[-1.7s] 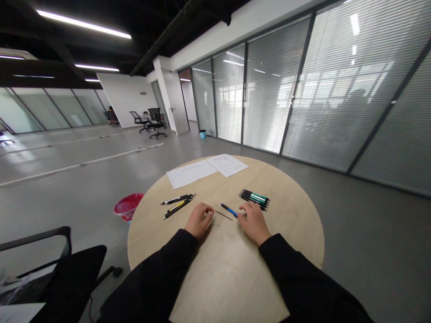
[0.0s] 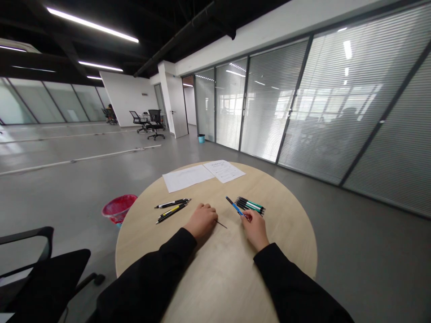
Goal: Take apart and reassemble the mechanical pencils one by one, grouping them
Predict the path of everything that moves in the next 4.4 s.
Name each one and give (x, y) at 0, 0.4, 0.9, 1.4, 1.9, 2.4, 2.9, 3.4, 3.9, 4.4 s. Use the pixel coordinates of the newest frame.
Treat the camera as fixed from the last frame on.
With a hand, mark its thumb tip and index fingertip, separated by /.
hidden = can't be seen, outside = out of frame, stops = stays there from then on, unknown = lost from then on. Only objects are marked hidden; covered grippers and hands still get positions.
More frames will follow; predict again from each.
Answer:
blue mechanical pencil with black grip: (237, 208) (237, 207) (241, 202) (237, 208) (236, 208) (235, 209) (234, 211) (229, 217) stops
thin dark pencil refill tube: (220, 223) (222, 221) (216, 206) (209, 203) (210, 204) (210, 204) (211, 206) hidden hidden hidden
left hand: (218, 220)/(216, 226) (218, 218)/(218, 223) (211, 210)/(214, 212) (203, 206)/(205, 209) (204, 206)/(206, 209) (204, 205)/(205, 209) (203, 207)/(206, 210) (212, 212)/(215, 213) (208, 208)/(210, 206) (211, 209)/(210, 213)
right hand: (243, 215)/(242, 214) (243, 214)/(242, 213) (247, 211)/(246, 210) (244, 213)/(242, 211) (244, 213)/(241, 212) (244, 214)/(241, 212) (243, 215)/(240, 213) (238, 220)/(233, 218) stops

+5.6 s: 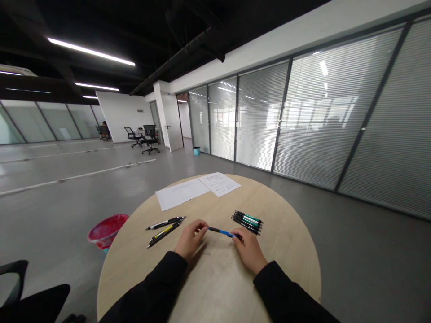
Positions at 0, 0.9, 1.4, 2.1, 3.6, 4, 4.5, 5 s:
left hand: (208, 227)/(208, 230) (204, 251)/(206, 252) (210, 245)/(210, 252) (202, 231)/(202, 234) (205, 234)/(208, 234) (206, 235)/(207, 231) (206, 234)/(206, 236) (207, 235)/(207, 237)

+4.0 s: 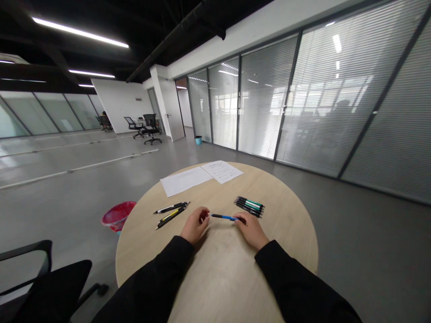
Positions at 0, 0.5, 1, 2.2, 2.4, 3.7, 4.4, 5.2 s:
left hand: (209, 218)/(210, 214) (209, 217)/(209, 218) (210, 218)/(210, 220) (209, 221)/(204, 225) (209, 221)/(205, 226) (208, 211)/(205, 222) (210, 213)/(206, 222) (212, 218)/(210, 219)

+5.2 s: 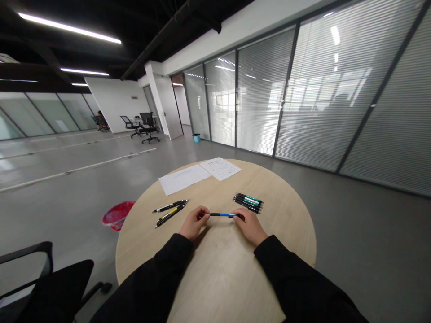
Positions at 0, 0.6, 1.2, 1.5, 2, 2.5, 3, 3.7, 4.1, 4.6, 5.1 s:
left hand: (211, 215)/(209, 216) (211, 214)/(208, 212) (210, 210)/(205, 221) (210, 212)/(206, 218) (210, 214)/(207, 215) (208, 209)/(203, 223) (210, 212)/(206, 222) (210, 211)/(207, 223) (211, 213)/(207, 220) (209, 210)/(206, 222) (212, 215)/(208, 218)

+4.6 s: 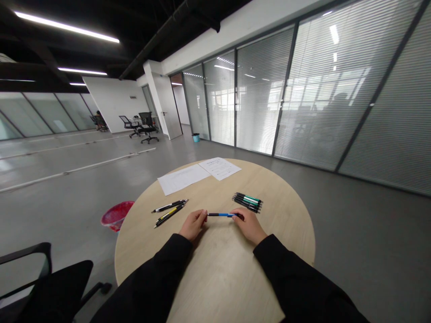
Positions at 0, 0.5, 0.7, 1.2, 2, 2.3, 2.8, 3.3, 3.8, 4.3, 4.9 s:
blue mechanical pencil with black grip: (224, 214) (224, 214) (224, 214) (224, 215) (224, 215) (224, 215) (219, 217) (215, 214) stops
small metal pencil tip cone: (207, 214) (207, 214) (208, 214) (208, 215) (208, 215) (207, 215) (204, 208) (207, 199) (209, 199) (211, 199) (212, 196)
left hand: (208, 210)/(206, 222) (211, 215)/(207, 218) (209, 211)/(207, 218) (211, 214)/(207, 219) (210, 212)/(206, 223) (211, 214)/(206, 221) (209, 210)/(206, 215) (212, 206)/(212, 205) (213, 208)/(214, 206) stops
right hand: (234, 216)/(229, 215) (234, 216)/(229, 215) (234, 216)/(229, 215) (234, 216)/(229, 215) (234, 216)/(229, 215) (233, 217)/(229, 216) (226, 222)/(224, 224) (223, 223)/(218, 221) (219, 236)/(214, 234) (215, 236)/(213, 237) (217, 233)/(215, 236)

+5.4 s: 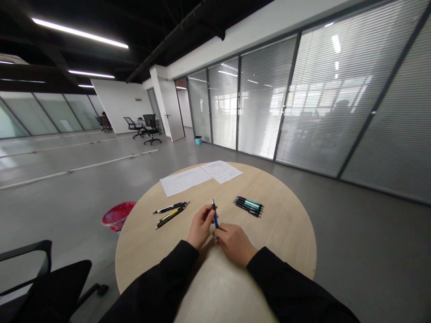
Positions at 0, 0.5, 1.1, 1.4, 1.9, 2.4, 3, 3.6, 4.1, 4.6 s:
blue mechanical pencil with black grip: (215, 218) (215, 217) (214, 217) (215, 217) (213, 216) (214, 217) (226, 213) (241, 211) (244, 212) (245, 212)
small metal pencil tip cone: (213, 201) (212, 200) (210, 201) (212, 201) (206, 202) (200, 205) (211, 206) (231, 203) stops
left hand: (216, 211)/(217, 209) (216, 211)/(217, 210) (215, 211)/(216, 210) (215, 211)/(216, 211) (212, 210)/(211, 209) (209, 211)/(205, 210) (214, 216)/(210, 211) (218, 222)/(218, 220) stops
right hand: (219, 237)/(216, 239) (219, 237)/(216, 239) (221, 238)/(215, 238) (220, 239)/(215, 239) (221, 239)/(213, 234) (225, 229)/(220, 225) (237, 219)/(235, 223) (250, 217)/(248, 217) (256, 218)/(253, 218) (256, 218)/(255, 219)

